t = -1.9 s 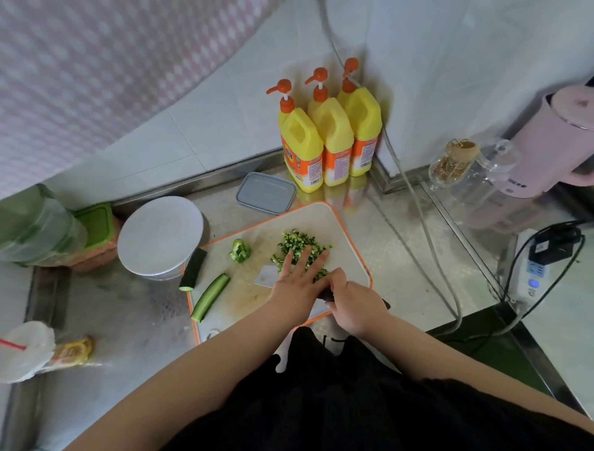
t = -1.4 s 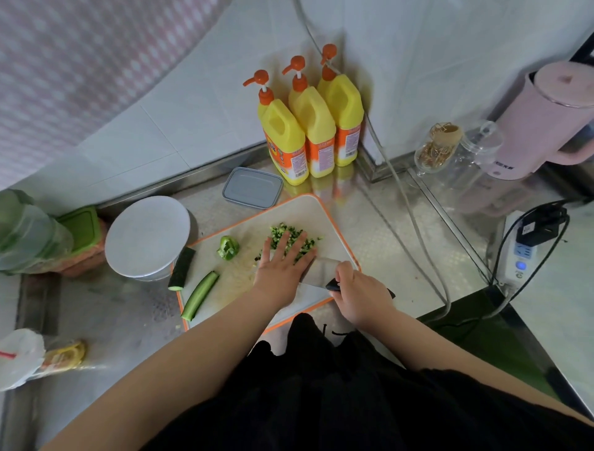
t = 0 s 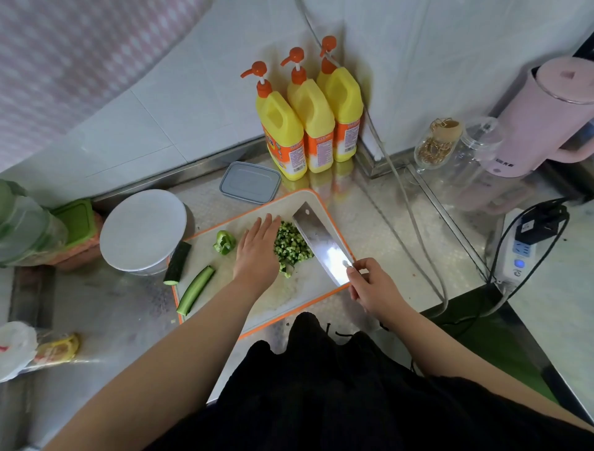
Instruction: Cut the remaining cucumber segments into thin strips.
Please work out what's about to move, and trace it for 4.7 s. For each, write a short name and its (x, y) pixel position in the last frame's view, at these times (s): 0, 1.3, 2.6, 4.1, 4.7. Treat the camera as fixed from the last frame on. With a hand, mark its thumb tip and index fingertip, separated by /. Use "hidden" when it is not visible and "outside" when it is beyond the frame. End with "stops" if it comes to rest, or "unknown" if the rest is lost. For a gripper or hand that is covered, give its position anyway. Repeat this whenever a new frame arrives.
steel cleaver with black handle: (327, 247) (262, 269) (249, 289) (238, 292) (241, 280)
long cucumber piece: (195, 289) (222, 294) (244, 301) (243, 299) (240, 298)
left hand: (263, 251)/(274, 212) (227, 305)/(215, 291) (234, 310)/(232, 299) (243, 304)/(244, 303) (241, 305)/(244, 304)
right hand: (348, 267)/(349, 270) (287, 281)/(294, 281) (275, 295)/(289, 298) (268, 296)/(274, 301) (262, 294)/(278, 293)

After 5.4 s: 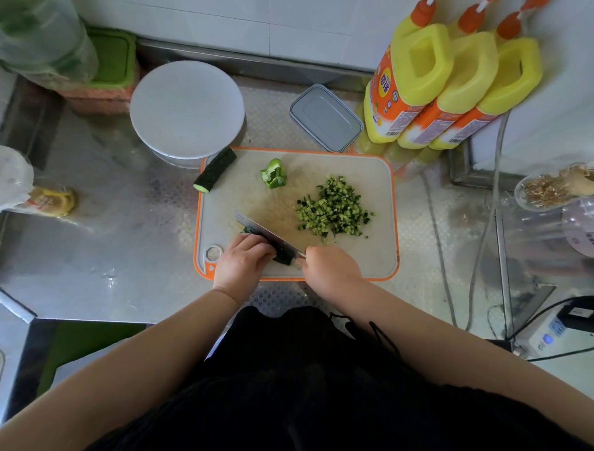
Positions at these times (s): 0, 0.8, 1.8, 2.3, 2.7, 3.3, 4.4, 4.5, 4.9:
steel cleaver with black handle: (274, 237) (274, 231) (268, 236) (274, 227) (269, 236) (265, 235) (270, 225) (274, 223) (271, 233)

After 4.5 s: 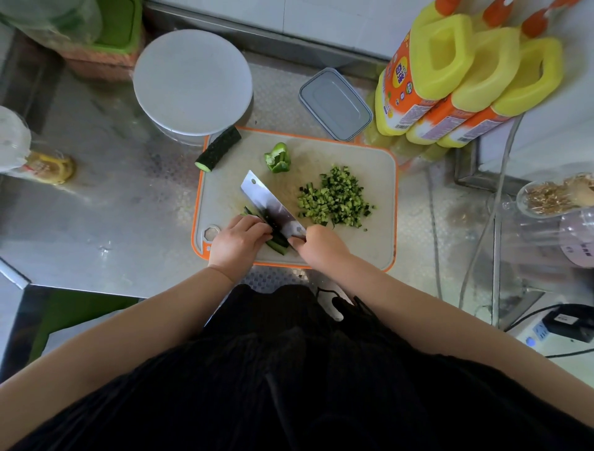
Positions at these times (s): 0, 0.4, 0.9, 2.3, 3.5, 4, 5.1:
steel cleaver with black handle: (275, 208) (271, 218) (264, 216) (273, 208) (275, 212) (267, 227) (263, 227)
long cucumber piece: (272, 235) (270, 240) (270, 240) (272, 238) (269, 234) (270, 228) (273, 221)
left hand: (267, 230)/(266, 231) (265, 231)/(266, 234) (265, 231)/(266, 234) (257, 235)/(263, 234) (259, 239)/(262, 239) (261, 239)/(262, 240) (255, 240)/(258, 239)
right hand: (290, 237)/(305, 245) (294, 243)/(308, 256) (287, 242)/(298, 253) (287, 237)/(301, 249) (290, 242)/(301, 254) (295, 256)/(299, 259) (290, 255)/(295, 259)

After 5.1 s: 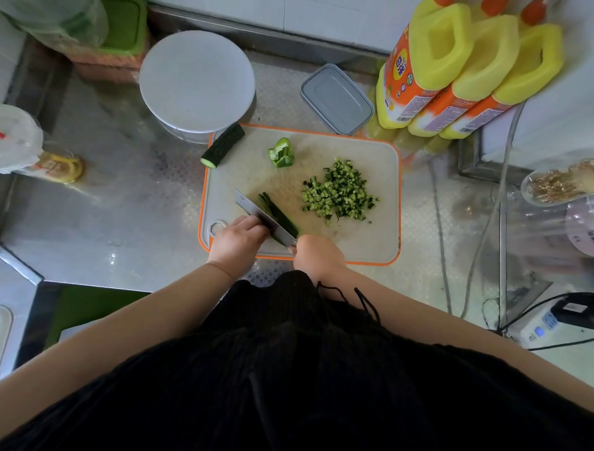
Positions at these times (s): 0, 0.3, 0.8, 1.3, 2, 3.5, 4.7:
steel cleaver with black handle: (268, 221) (271, 204) (280, 206) (314, 195) (296, 217) (302, 246) (318, 195)
long cucumber piece: (278, 215) (273, 231) (281, 235) (284, 228) (291, 210) (280, 217) (285, 210)
left hand: (260, 234)/(264, 234) (260, 237)/(262, 237) (266, 234)/(276, 221) (264, 233)/(281, 212) (281, 229)/(278, 210) (273, 206)/(279, 196) (293, 216)/(276, 199)
right hand: (295, 248)/(300, 252) (287, 235)/(299, 245) (296, 238)/(308, 250) (323, 228)/(336, 248) (335, 243)/(345, 238) (337, 264)/(349, 260) (334, 226)/(341, 229)

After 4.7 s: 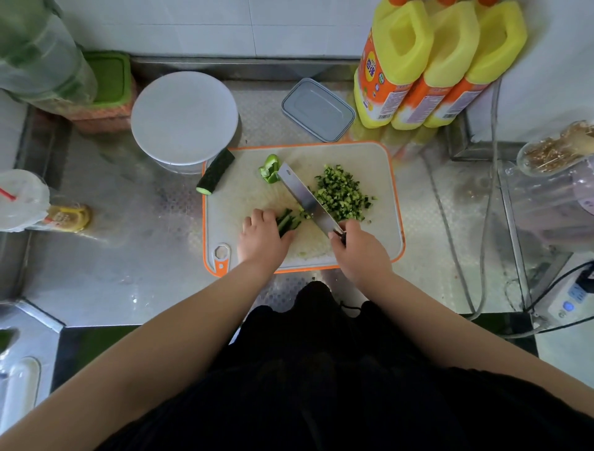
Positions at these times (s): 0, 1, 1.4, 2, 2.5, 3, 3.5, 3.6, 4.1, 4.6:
steel cleaver with black handle: (312, 203) (308, 210) (296, 218) (298, 211) (290, 220) (292, 217) (286, 220) stops
left hand: (292, 227)/(273, 214) (286, 236)/(276, 219) (282, 233)/(273, 224) (283, 232)/(273, 222) (280, 236)/(276, 232) (279, 234)/(276, 233) (279, 234)/(274, 232) (280, 234)/(275, 233) stops
right hand: (333, 231)/(340, 232) (325, 233)/(332, 243) (325, 241)/(326, 248) (320, 235)/(329, 245) (323, 246)/(323, 251) (316, 237)/(325, 248) (319, 245)/(318, 251) (314, 245)/(316, 252) (311, 243)/(320, 254) (311, 246)/(314, 254)

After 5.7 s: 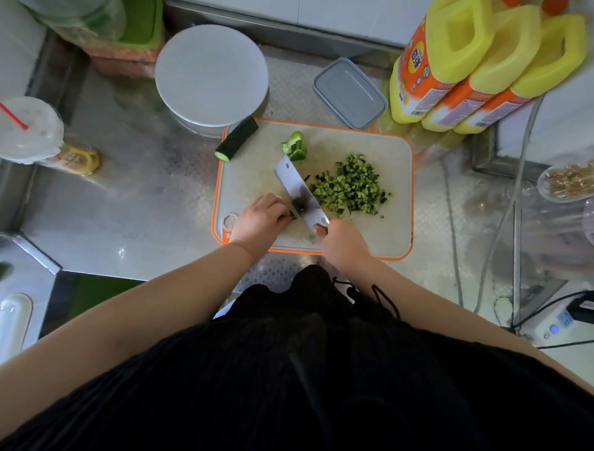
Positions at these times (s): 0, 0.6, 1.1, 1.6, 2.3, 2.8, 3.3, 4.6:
steel cleaver with black handle: (302, 194) (285, 205) (296, 193) (279, 205) (279, 206) (287, 195) (275, 211) (268, 201)
long cucumber piece: (291, 215) (283, 212) (286, 221) (278, 213) (278, 218) (278, 215) (275, 220) (272, 223)
left hand: (288, 216)/(283, 219) (282, 219)/(280, 218) (283, 217)/(279, 217) (279, 218)/(277, 219) (279, 223)/(274, 225) (278, 223)/(275, 225) (275, 225)/(271, 226) (271, 226)/(269, 227)
right hand: (317, 224)/(325, 236) (318, 236)/(318, 238) (315, 222)/(323, 233) (308, 235)/(309, 237) (305, 233)/(311, 238) (303, 226)/(311, 236) (304, 241)/(307, 244) (292, 231)/(298, 238)

